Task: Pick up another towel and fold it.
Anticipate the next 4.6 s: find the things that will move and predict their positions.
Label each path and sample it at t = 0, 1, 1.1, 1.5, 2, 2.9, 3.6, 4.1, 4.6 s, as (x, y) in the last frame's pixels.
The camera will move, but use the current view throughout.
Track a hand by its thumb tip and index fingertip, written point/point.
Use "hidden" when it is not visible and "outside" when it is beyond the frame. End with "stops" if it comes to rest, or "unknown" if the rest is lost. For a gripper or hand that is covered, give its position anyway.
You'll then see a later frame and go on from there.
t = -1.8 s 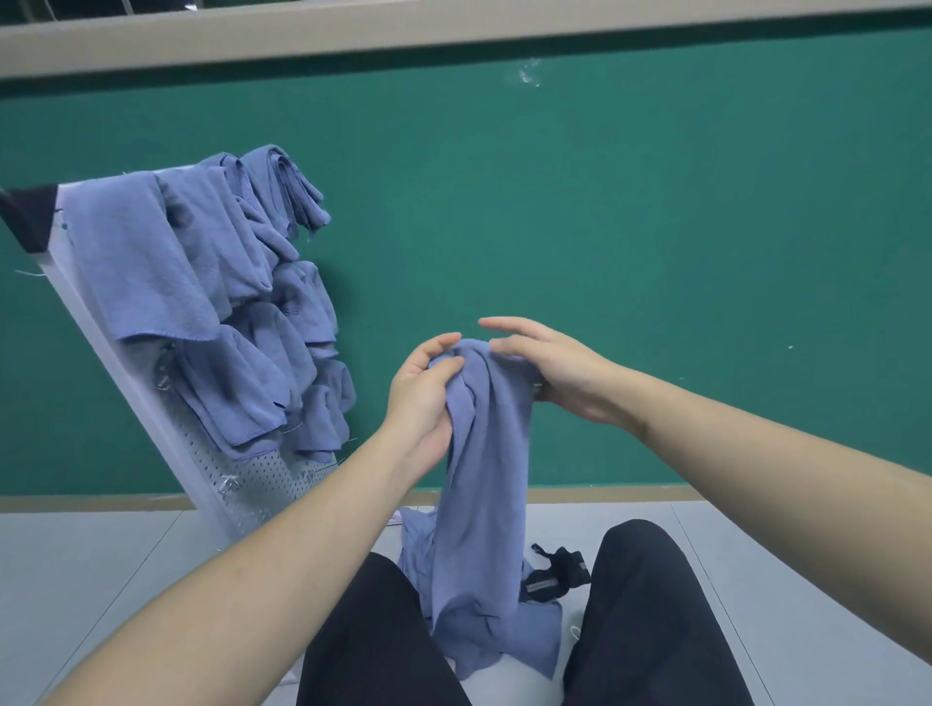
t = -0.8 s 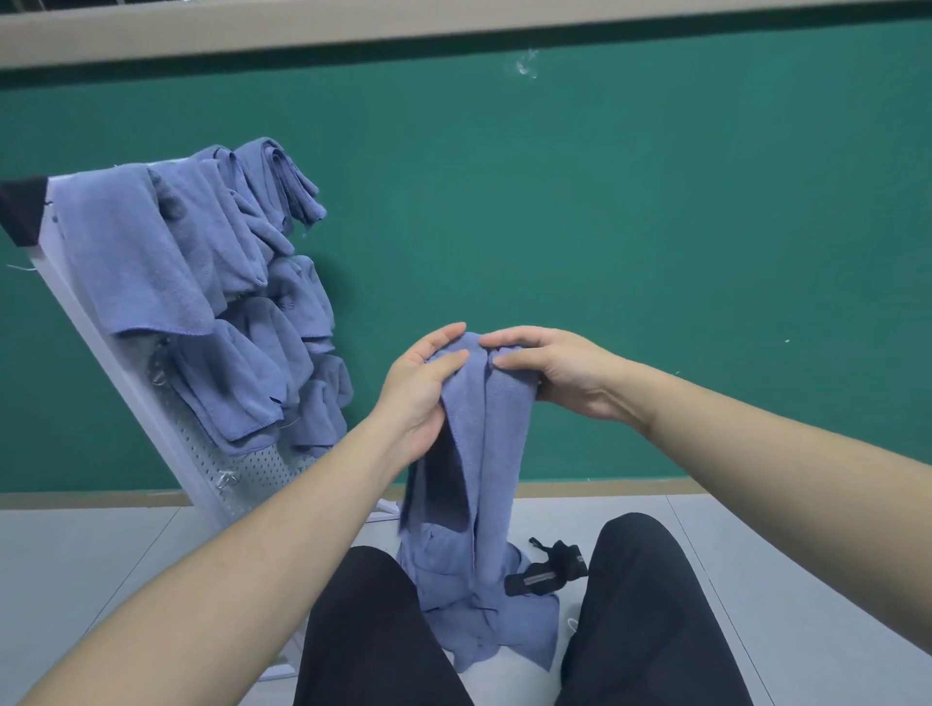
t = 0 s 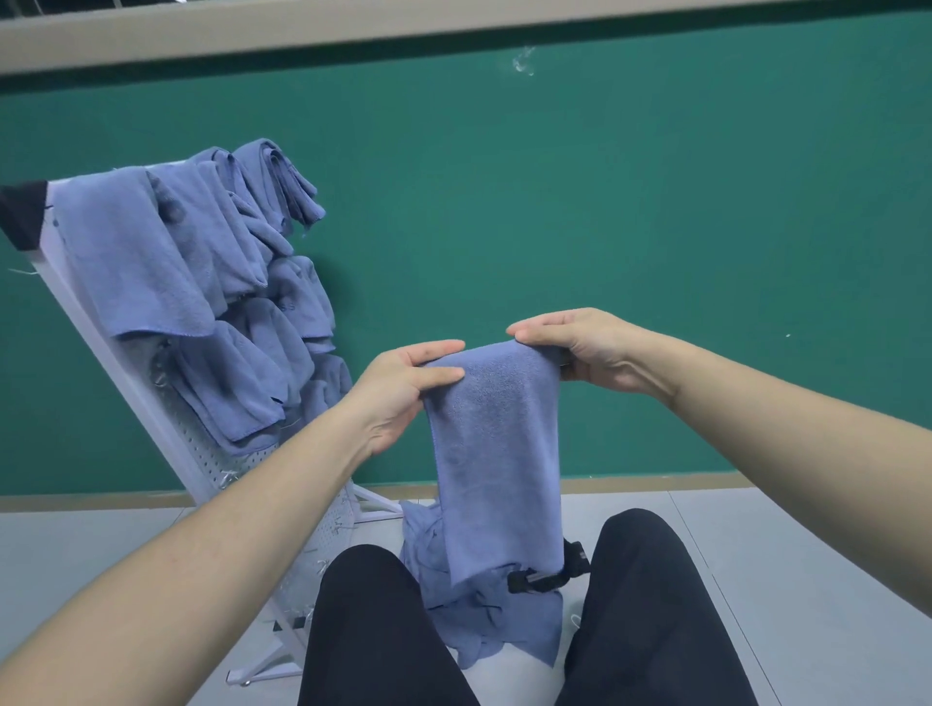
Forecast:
blue towel: (497, 454) (489, 443) (494, 442) (503, 405) (502, 446) (490, 446) (482, 429) (488, 445) (442, 449)
left hand: (464, 376)/(465, 349) (455, 360)/(458, 350) (456, 355)/(459, 355) (453, 331)/(451, 329) (450, 322)/(443, 329) (474, 338)/(478, 345) (446, 326)/(467, 333) (443, 313)/(459, 334) (432, 414)/(429, 393)
right hand: (514, 341)/(507, 337) (533, 364)/(515, 343) (535, 363)/(520, 347) (527, 317)/(518, 316) (489, 322)/(511, 325) (486, 329)/(493, 333) (492, 355)/(508, 333) (465, 397)/(478, 383) (466, 379)/(488, 357)

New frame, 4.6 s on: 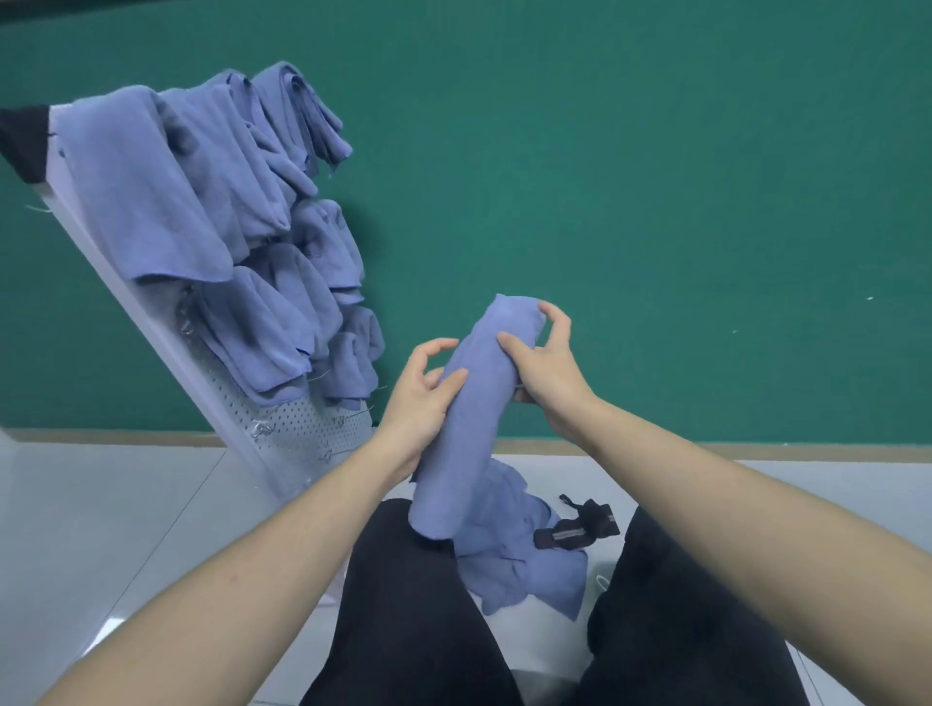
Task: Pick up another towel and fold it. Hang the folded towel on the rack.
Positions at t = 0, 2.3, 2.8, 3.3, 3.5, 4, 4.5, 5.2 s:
blue towel: (473, 410) (329, 393) (327, 395) (332, 403) stops
left hand: (464, 373)/(461, 350) (316, 373)/(331, 373) (328, 351)/(321, 369) (325, 419)/(309, 399) (326, 424)/(314, 393) (339, 449)/(331, 435) (432, 442)/(429, 437) (479, 503)/(478, 503)
right hand: (503, 336)/(527, 312) (334, 363)/(328, 359) (336, 380)/(339, 381) (339, 402)/(338, 407) (333, 391)/(325, 397) (325, 419)/(334, 406) (457, 436)/(455, 426) (509, 498)/(508, 488)

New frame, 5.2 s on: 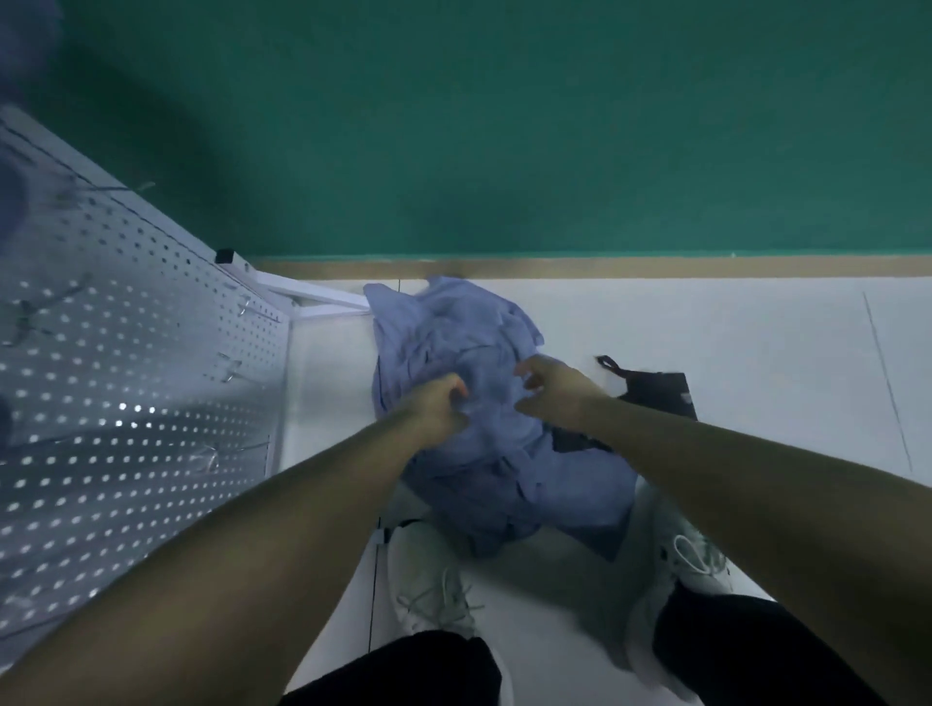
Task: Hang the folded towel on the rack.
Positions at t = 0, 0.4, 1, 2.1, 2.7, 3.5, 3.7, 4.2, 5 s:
blue towel: (484, 390) (486, 391) (491, 393) (484, 399) (501, 406) (511, 424) (517, 429) (526, 432) (493, 409)

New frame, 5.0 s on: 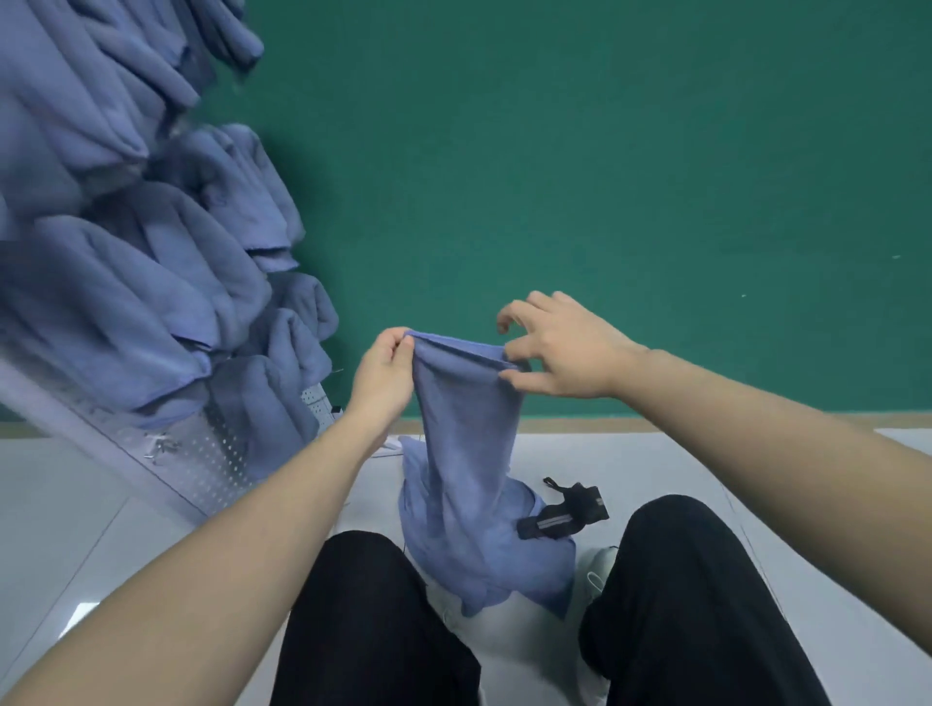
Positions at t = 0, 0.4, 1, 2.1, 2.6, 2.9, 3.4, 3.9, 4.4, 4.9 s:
blue towel: (469, 444) (490, 421) (519, 449) (510, 489) (577, 441) (530, 492) (520, 440) (584, 459) (507, 459) (559, 430)
left hand: (406, 339)/(423, 343) (388, 258)/(403, 274) (385, 181)/(415, 191) (411, 280)/(426, 260) (502, 325)/(517, 272) (476, 283)/(475, 216) (434, 253)/(401, 186) (512, 318)/(466, 237) (464, 268)/(463, 238) (432, 254)/(433, 229)
right hand: (505, 378)/(529, 377) (534, 284)/(566, 281) (575, 205)/(575, 194) (553, 230)/(513, 212) (552, 201)/(514, 170) (542, 229)/(531, 141) (524, 302)/(490, 256) (546, 236)/(505, 204) (531, 302)/(496, 220) (563, 253)/(521, 233)

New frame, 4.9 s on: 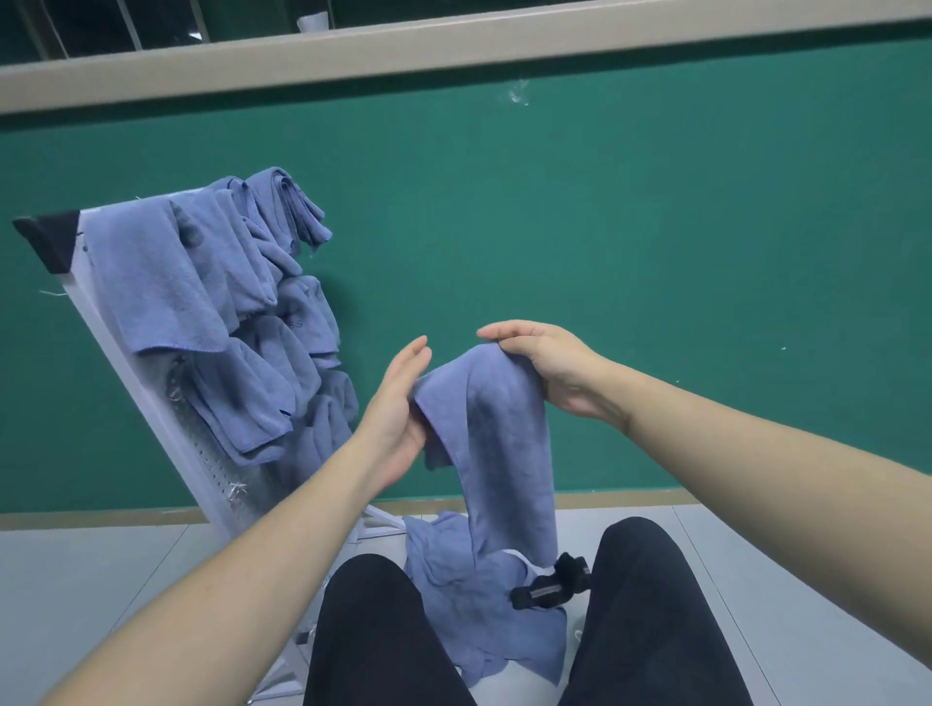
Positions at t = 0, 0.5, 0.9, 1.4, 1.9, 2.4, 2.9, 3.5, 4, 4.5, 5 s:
blue towel: (504, 444) (486, 467) (482, 448) (492, 453) (482, 460) (501, 485) (491, 481) (503, 429) (480, 452) (470, 453) (486, 449)
left hand: (434, 352)/(435, 340) (452, 366)/(447, 353) (433, 362)/(434, 351) (451, 381)/(445, 357) (450, 397)/(453, 371) (457, 429)/(469, 419) (460, 428)/(442, 428) (442, 339)/(454, 349) (449, 355)/(434, 382) (429, 359)/(425, 366) (459, 369)/(450, 375)
right hand: (501, 350)/(478, 341) (486, 369)/(472, 343) (501, 363)/(485, 355) (511, 353)/(493, 348) (504, 374)/(493, 351) (512, 412)/(504, 402) (518, 396)/(525, 404) (531, 307)/(529, 340) (499, 369)/(514, 366) (479, 377)/(500, 372) (462, 364)/(483, 377)

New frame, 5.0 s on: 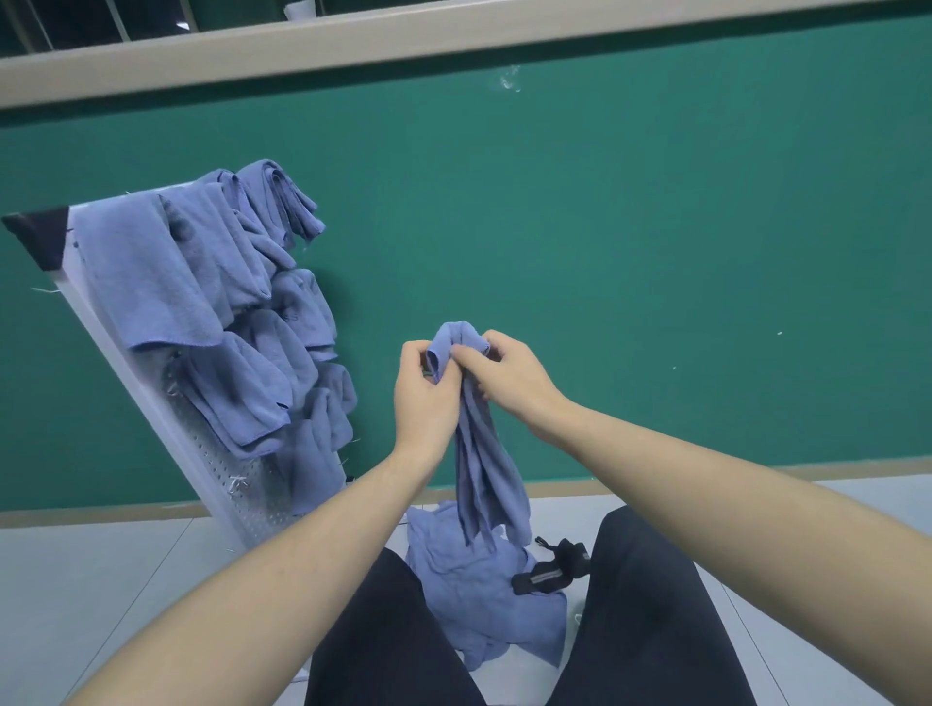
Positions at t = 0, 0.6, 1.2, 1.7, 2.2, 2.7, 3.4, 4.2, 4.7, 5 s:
blue towel: (481, 437) (458, 438) (401, 455) (333, 495) (278, 497) (271, 487) (255, 470) (256, 493) (260, 494) (279, 485)
left hand: (453, 358)/(444, 364) (429, 357)/(446, 359) (408, 425)/(400, 422) (341, 469)/(340, 471) (287, 477)/(292, 467) (266, 464)/(267, 453) (239, 440)/(250, 439) (246, 450)/(246, 453) (255, 473)/(246, 458) (261, 456)/(242, 444)
right hand: (456, 353)/(477, 366) (452, 380)/(473, 347) (412, 371)/(413, 372) (376, 437)/(391, 382) (289, 469)/(290, 472) (282, 451)/(284, 449) (257, 421)/(258, 433) (266, 428)/(260, 438) (264, 437)/(271, 426) (276, 449)/(272, 441)

